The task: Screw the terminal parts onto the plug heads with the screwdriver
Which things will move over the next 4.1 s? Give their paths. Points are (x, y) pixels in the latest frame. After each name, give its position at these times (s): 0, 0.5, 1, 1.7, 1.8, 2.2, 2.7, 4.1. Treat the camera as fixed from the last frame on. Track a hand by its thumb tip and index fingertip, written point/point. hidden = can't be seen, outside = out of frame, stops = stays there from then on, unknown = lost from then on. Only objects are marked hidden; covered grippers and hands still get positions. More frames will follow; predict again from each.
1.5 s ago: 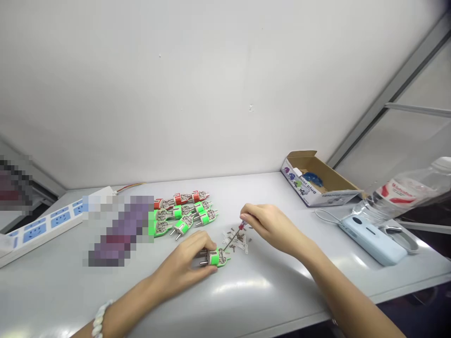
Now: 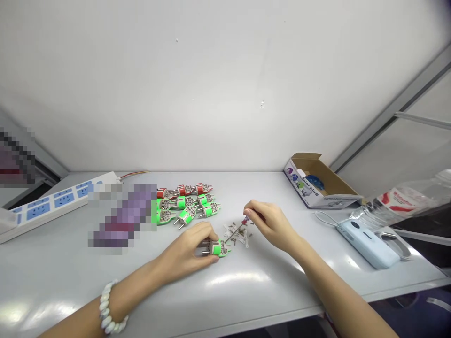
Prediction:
left hand: (217, 255)/(215, 249) (218, 256)/(216, 251) (216, 255)/(216, 250) (213, 256)/(214, 251) (214, 256)/(215, 252) (217, 256)/(216, 252) (216, 257)/(216, 252) (178, 202)/(184, 199)
right hand: (246, 209)/(249, 221) (242, 215)/(245, 222) (249, 212)/(240, 217) (244, 218)/(243, 227) (246, 220)/(237, 223) (247, 215)/(241, 217) (249, 218)/(243, 220) (248, 220)/(246, 227)

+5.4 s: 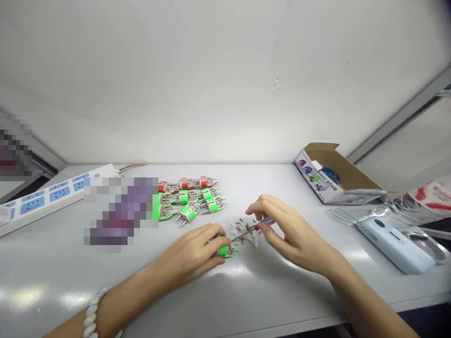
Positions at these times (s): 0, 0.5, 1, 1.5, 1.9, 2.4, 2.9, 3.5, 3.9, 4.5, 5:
purple-handled screwdriver: (254, 228) (254, 227) (255, 228) (261, 214) (261, 213) (260, 219) (250, 230) stops
left hand: (225, 257)/(230, 250) (225, 256)/(230, 249) (223, 257)/(229, 251) (222, 255)/(232, 249) (223, 256)/(239, 240) (221, 255)/(234, 246) (222, 256)/(232, 251) (221, 257)/(230, 252) (225, 260)/(227, 252) stops
right hand: (259, 220)/(249, 219) (255, 219)/(256, 223) (259, 223)/(251, 220) (267, 207)/(265, 212) (268, 206)/(265, 210) (263, 210)/(264, 218) (249, 221)/(255, 229) (245, 223)/(257, 231) (245, 223)/(261, 231) (255, 221)/(259, 235) (258, 222)/(248, 227)

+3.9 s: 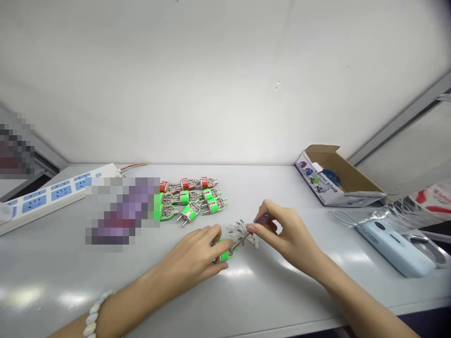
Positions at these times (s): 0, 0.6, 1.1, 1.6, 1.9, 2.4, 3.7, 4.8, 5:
purple-handled screwdriver: (252, 231) (253, 232) (253, 231) (254, 234) (253, 233) (255, 236) (256, 236) (271, 222) (266, 227)
left hand: (225, 260)/(228, 252) (222, 257)/(225, 251) (222, 257)/(225, 252) (224, 256)/(226, 252) (222, 256)/(227, 252) (221, 257)/(225, 252) (221, 258)/(225, 253) (220, 259)/(224, 254) (220, 260)/(220, 257)
right hand: (246, 224)/(262, 232) (256, 222)/(260, 236) (259, 223)/(249, 228) (258, 221)/(254, 228) (256, 225)/(248, 221) (258, 224)/(253, 232) (259, 225)/(253, 231) (237, 240)/(246, 248) (235, 246)/(240, 255)

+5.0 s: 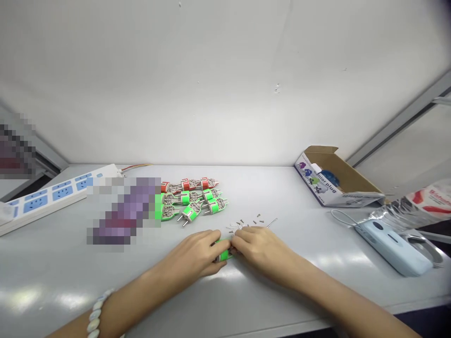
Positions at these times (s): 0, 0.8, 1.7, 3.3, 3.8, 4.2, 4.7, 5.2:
purple-handled screwdriver: (266, 227) (278, 221) (277, 214) (278, 212) (290, 198) (299, 196) (302, 205) (303, 205)
green plug head: (223, 252) (223, 251) (233, 186) stops
smartphone with purple screen: (127, 211) (127, 211) (127, 211) (143, 190) (269, 182) (271, 177) (271, 183) (268, 184)
left hand: (220, 260)/(220, 257) (221, 260)/(238, 238) (233, 191)/(233, 184) (150, 204)/(133, 171) (267, 195)/(260, 178) (273, 187)/(267, 179) (263, 200)/(263, 182) (220, 244)/(224, 210)
right hand: (236, 246)/(240, 255) (253, 229)/(249, 238) (251, 217)/(251, 221) (256, 210)/(253, 217) (275, 192)/(272, 197) (281, 190)/(278, 197) (258, 193)/(273, 195) (256, 194)/(275, 194)

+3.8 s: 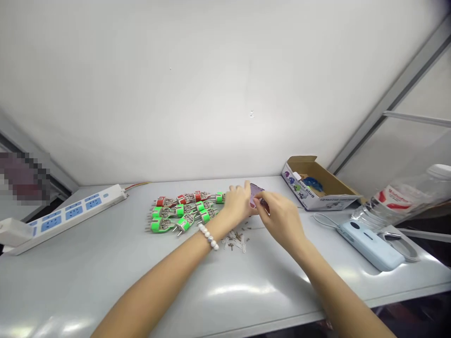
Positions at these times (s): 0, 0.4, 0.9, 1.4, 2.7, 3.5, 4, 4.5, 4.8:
purple-handled screwdriver: (271, 206) (282, 203) (288, 212) (288, 212) hidden hidden hidden hidden hidden
green plug head: (159, 226) (159, 226) (159, 226) (159, 226) (159, 226) (160, 226) (161, 225) (167, 227) (207, 259)
left hand: (255, 204)/(248, 189) (262, 197)/(256, 190) (250, 208)/(250, 193) (208, 248)/(212, 219) (209, 245)/(220, 233) (192, 221)/(194, 218) (159, 229)/(162, 222) (167, 236)/(171, 222) (202, 267)/(208, 261)
right hand: (258, 201)/(257, 205) (266, 199)/(265, 205) (248, 203)/(263, 204) (247, 204)/(264, 203) (257, 210)/(269, 200) (264, 195)/(260, 198) (266, 198)/(259, 203) (247, 207)/(244, 215) (233, 230)/(223, 233)

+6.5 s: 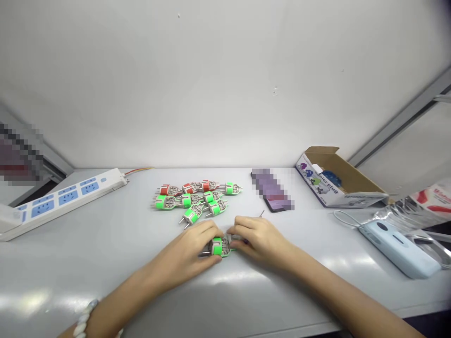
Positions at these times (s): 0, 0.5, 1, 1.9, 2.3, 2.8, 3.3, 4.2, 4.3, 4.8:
purple-handled screwdriver: (259, 220) (256, 225) (258, 226) (277, 211) (266, 213) (257, 218) (249, 230) stops
left hand: (217, 255)/(220, 250) (218, 256)/(210, 255) (215, 256)/(222, 254) (212, 255)/(226, 255) stops
right hand: (231, 239)/(230, 238) (228, 248)/(223, 246) (229, 247)/(227, 247) (265, 206)/(259, 209) (262, 206)/(259, 214) (269, 205)/(258, 219) (262, 210)/(251, 227) (260, 210)/(251, 228) stops

